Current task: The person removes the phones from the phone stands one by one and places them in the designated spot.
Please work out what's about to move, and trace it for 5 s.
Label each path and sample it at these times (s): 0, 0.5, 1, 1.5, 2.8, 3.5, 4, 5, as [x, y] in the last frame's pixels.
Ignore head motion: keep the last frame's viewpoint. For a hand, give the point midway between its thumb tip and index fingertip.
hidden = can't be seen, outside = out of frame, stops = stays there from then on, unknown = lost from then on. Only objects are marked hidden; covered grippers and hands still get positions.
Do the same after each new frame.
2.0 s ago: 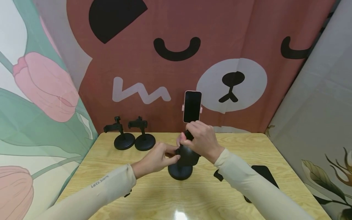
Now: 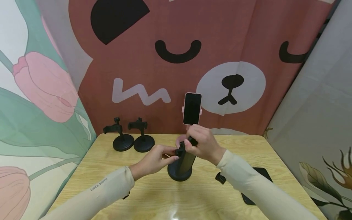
black smartphone: [189, 158] [191, 162] [201, 165] [209, 164] [224, 169] [227, 172] [228, 174] [230, 174]
left hand: [183, 155] [183, 156] [183, 156] [183, 155] [182, 154] [182, 152] [182, 150] [174, 137]
right hand: [187, 140] [190, 142] [201, 145] [210, 146] [223, 152] [225, 155] stops

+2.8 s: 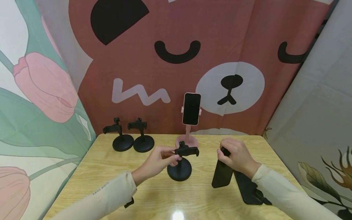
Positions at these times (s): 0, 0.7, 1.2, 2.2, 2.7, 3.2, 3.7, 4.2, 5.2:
black smartphone: [223, 169] [227, 171] [228, 173] [229, 174] [229, 175] [230, 177] [230, 179] [230, 181] [229, 184]
black phone stand: [180, 161] [181, 162] [181, 161] [180, 157] [177, 152] [172, 145] [168, 139] [167, 135] [164, 133]
left hand: [182, 154] [182, 152] [181, 150] [174, 137] [169, 132] [164, 125] [162, 120] [162, 115] [164, 114]
right hand: [222, 152] [225, 155] [225, 157] [226, 156] [225, 156] [224, 159] [223, 161] [223, 163] [221, 166]

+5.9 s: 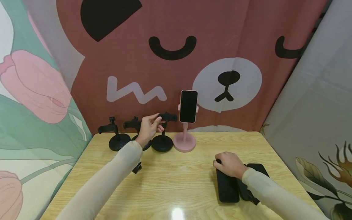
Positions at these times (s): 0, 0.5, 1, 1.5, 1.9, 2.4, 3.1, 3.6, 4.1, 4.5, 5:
left hand: [162, 115] [159, 116] [156, 117] [157, 118] [156, 118] [156, 118] [156, 118] [157, 119] [155, 120] [156, 123] [158, 128]
right hand: [219, 164] [219, 165] [218, 164] [217, 166] [216, 168] [215, 170] [216, 170] [215, 171] [216, 171] [215, 172] [211, 167]

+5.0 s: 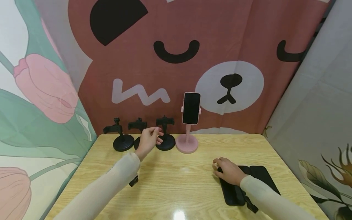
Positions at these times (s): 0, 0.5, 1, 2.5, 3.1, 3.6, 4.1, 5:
left hand: [162, 129] [172, 133] [184, 132] [187, 116] [186, 112] [184, 107] [186, 108] [187, 108]
right hand: [214, 168] [207, 161] [206, 152] [205, 126] [205, 118] [203, 112] stops

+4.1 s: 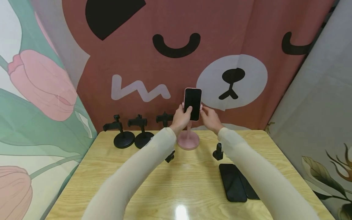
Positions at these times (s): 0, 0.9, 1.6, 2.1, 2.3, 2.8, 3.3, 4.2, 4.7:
pink phone stand: [189, 126] [190, 127] [191, 129] [193, 131] [192, 133] [192, 139] [188, 147] [179, 160] [176, 164]
smartphone in pink case: [192, 105] [193, 105] [196, 103] [197, 104] [196, 105] [194, 111] [190, 118] [179, 133] [177, 138]
left hand: [187, 104] [188, 104] [187, 103] [188, 103] [187, 105] [185, 113] [180, 120] [171, 136] [169, 140]
right hand: [203, 107] [202, 107] [207, 107] [209, 107] [209, 108] [208, 114] [203, 121] [193, 135] [190, 140]

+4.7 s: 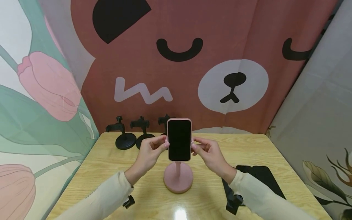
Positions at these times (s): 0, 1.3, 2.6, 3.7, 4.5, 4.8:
right hand: [192, 142] [192, 143] [196, 130] [175, 124] [171, 125] [172, 124]

